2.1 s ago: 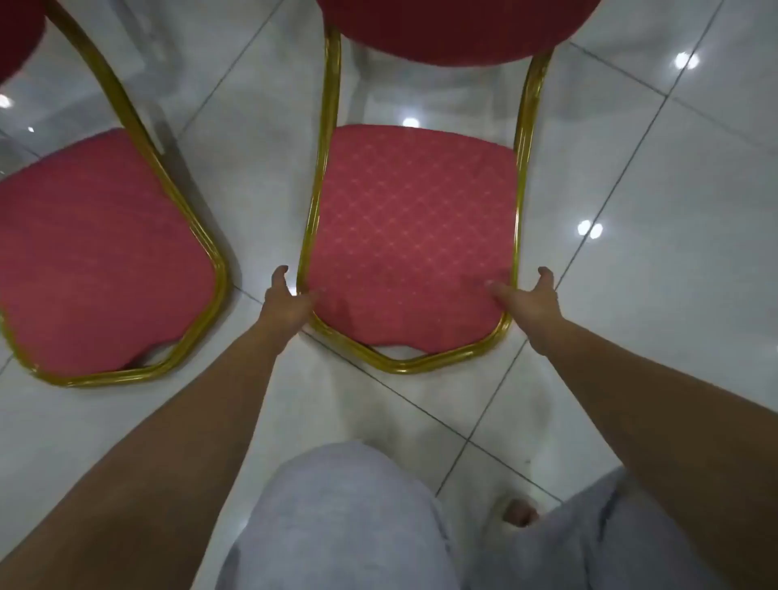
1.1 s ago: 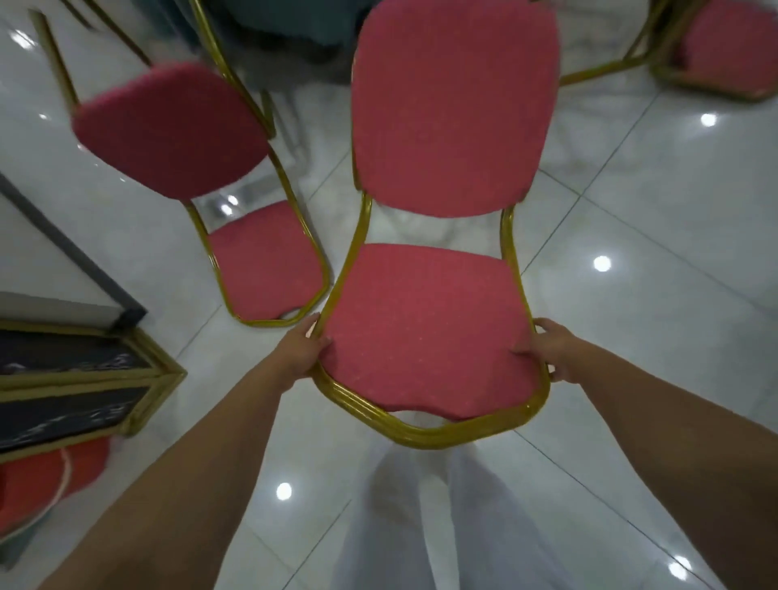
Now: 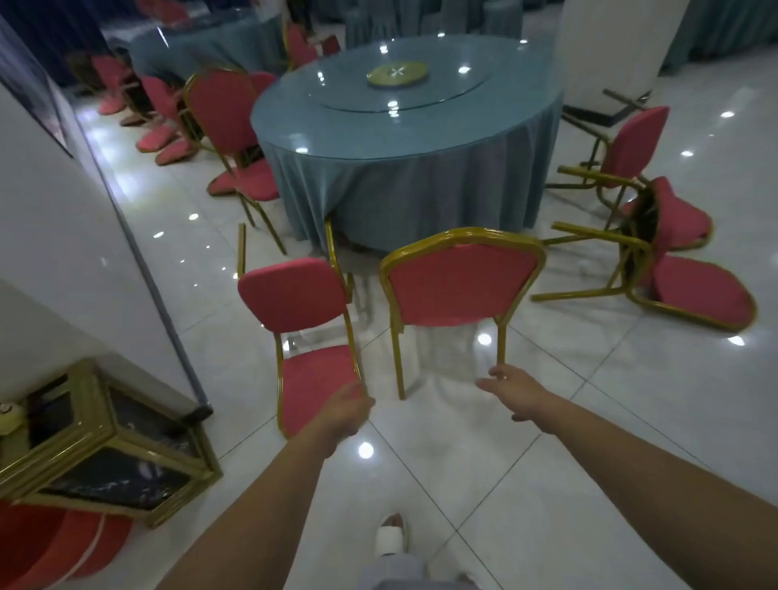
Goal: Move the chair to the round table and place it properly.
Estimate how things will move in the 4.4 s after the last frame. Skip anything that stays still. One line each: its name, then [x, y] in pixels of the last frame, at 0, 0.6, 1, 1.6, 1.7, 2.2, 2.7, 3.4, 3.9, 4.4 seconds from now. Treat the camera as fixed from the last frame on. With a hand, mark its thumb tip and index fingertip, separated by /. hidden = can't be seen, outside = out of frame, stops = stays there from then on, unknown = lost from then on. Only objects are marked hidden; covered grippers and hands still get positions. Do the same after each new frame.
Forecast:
red chair with gold frame: [304, 328] [304, 328] [304, 328] [304, 328] [304, 328] [304, 328] [309, 363] [267, 306] [239, 244] [227, 199]
left hand: [371, 402]/[364, 386] [230, 443]/[227, 437] [204, 427]/[204, 424] [230, 403]/[230, 403] [237, 404]/[236, 404] [286, 409]/[271, 404] [287, 406]/[281, 397] [223, 376]/[216, 373] [179, 287]/[180, 288] [226, 183]/[235, 179]
right hand: [476, 376]/[488, 371] [336, 385]/[355, 375] [303, 382]/[322, 376] [317, 366]/[334, 365] [318, 371]/[335, 369] [336, 391]/[355, 374] [339, 391]/[356, 374] [314, 356]/[333, 354] [296, 284]/[293, 282] [271, 205]/[278, 207]

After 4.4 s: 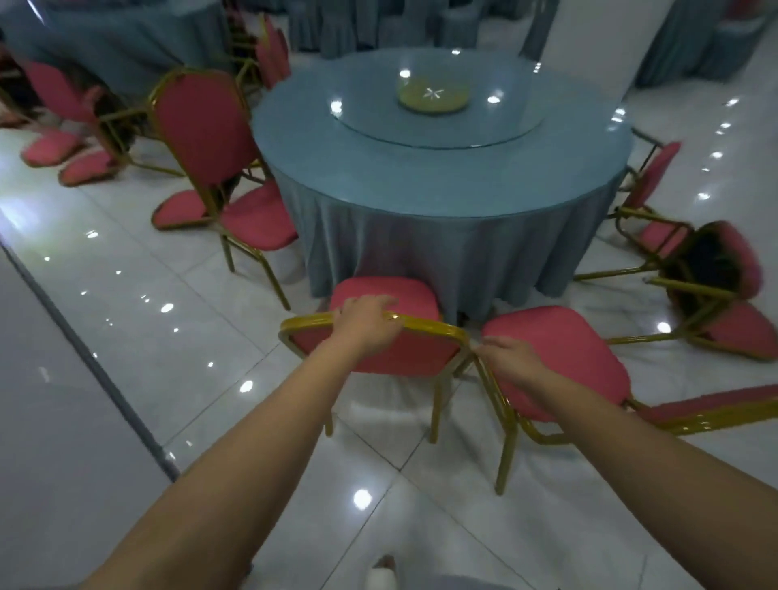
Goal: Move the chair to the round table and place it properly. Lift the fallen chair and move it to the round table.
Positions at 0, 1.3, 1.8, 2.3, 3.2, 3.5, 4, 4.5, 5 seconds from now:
red chair with gold frame: [383, 335] [452, 321] stops
red chair with gold frame: [717, 286] [717, 286] [717, 286] [717, 286] [717, 286] [717, 286] [717, 286] [717, 286] [713, 305]
left hand: [403, 319]/[397, 303] outside outside outside outside outside outside outside outside
right hand: [476, 347]/[477, 345] outside outside outside outside outside outside outside outside/[768, 289]

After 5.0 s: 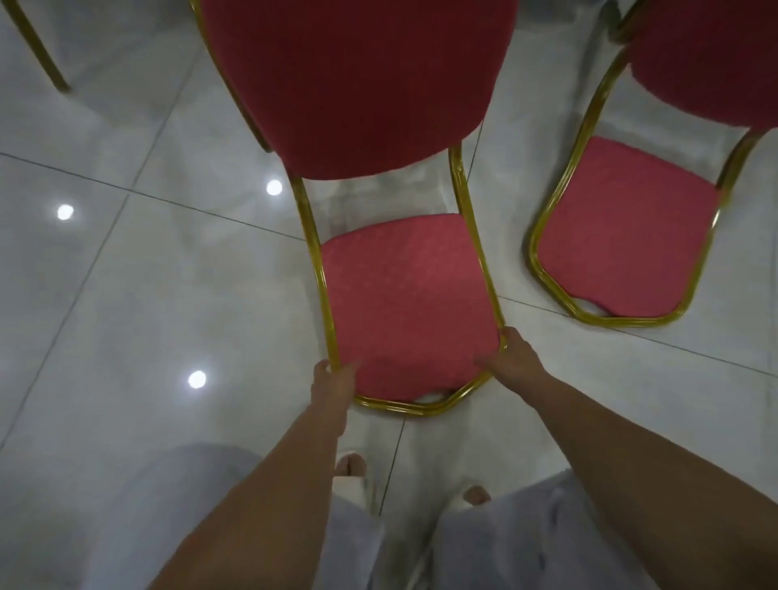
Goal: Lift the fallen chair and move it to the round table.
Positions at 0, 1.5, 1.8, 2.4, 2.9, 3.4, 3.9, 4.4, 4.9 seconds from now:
red chair with gold frame: [389, 213] outside outside outside outside stops
left hand: [361, 356]/[327, 360] outside unknown
right hand: [468, 359]/[490, 336] [665, 247]/[648, 203] unknown

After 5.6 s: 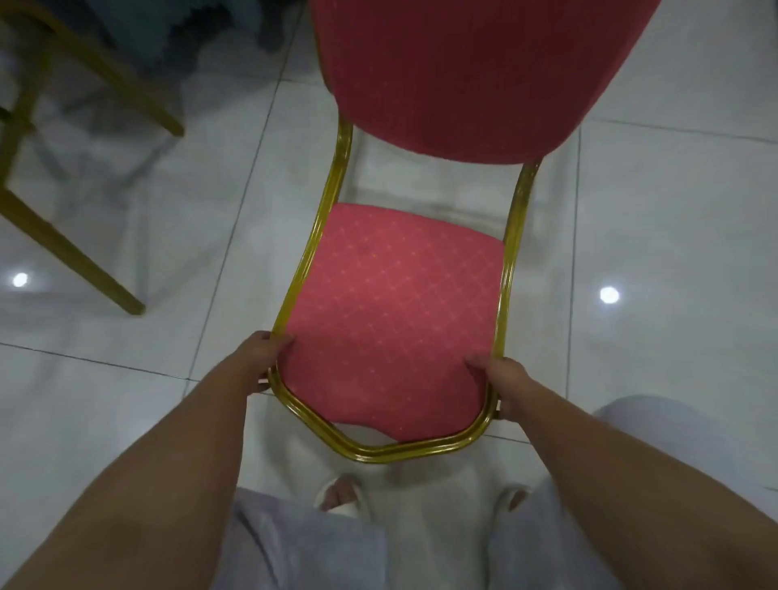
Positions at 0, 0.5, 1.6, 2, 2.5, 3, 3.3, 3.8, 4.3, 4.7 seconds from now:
red chair with gold frame: [425, 207] [425, 68] [252, 257] stops

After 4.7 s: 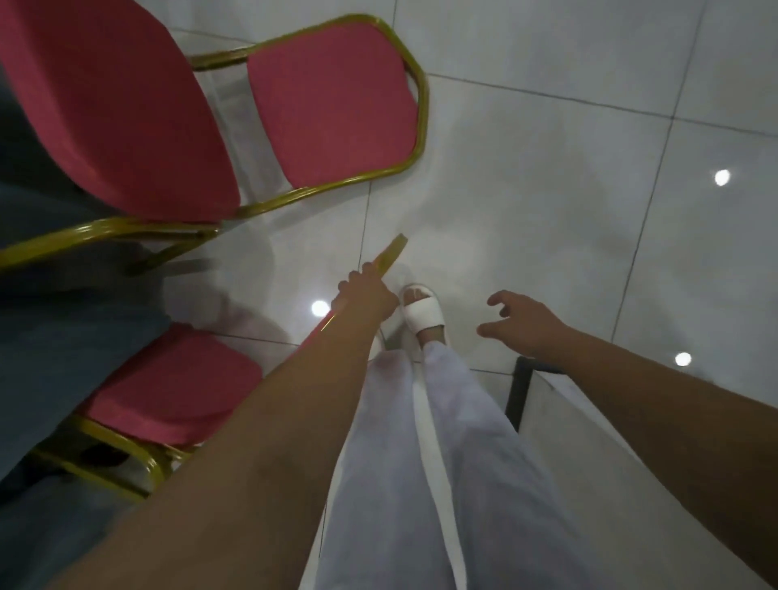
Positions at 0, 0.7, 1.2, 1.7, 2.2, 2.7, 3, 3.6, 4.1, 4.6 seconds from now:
red chair with gold frame: [243, 371] [216, 390] [190, 434] [164, 534] [174, 586] [176, 578] stops
left hand: [391, 295]/[372, 278] [355, 334]/[354, 333] outside outside outside outside outside [205, 203]/[148, 179] outside outside
right hand: [475, 329]/[487, 303] [473, 354]/[480, 315] [416, 387]/[365, 319] outside outside outside outside/[426, 554] unknown

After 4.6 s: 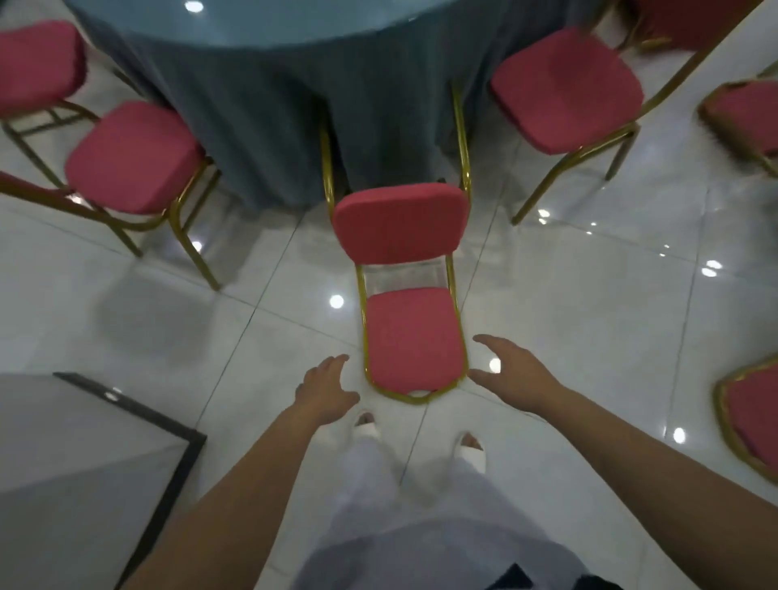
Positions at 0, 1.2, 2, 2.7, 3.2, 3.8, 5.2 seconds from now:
red chair with gold frame: [407, 277] [408, 308] [374, 296] [341, 183] [341, 183] [341, 183] hidden
left hand: [358, 395]/[344, 355] [373, 370]/[364, 370] [287, 393]/[278, 383] [380, 344]/[346, 298] [588, 319]/[572, 271] outside outside
right hand: [468, 371]/[475, 335] [436, 350]/[457, 348] [485, 351]/[491, 349] [475, 271]/[478, 247] [724, 319]/[730, 284] outside outside

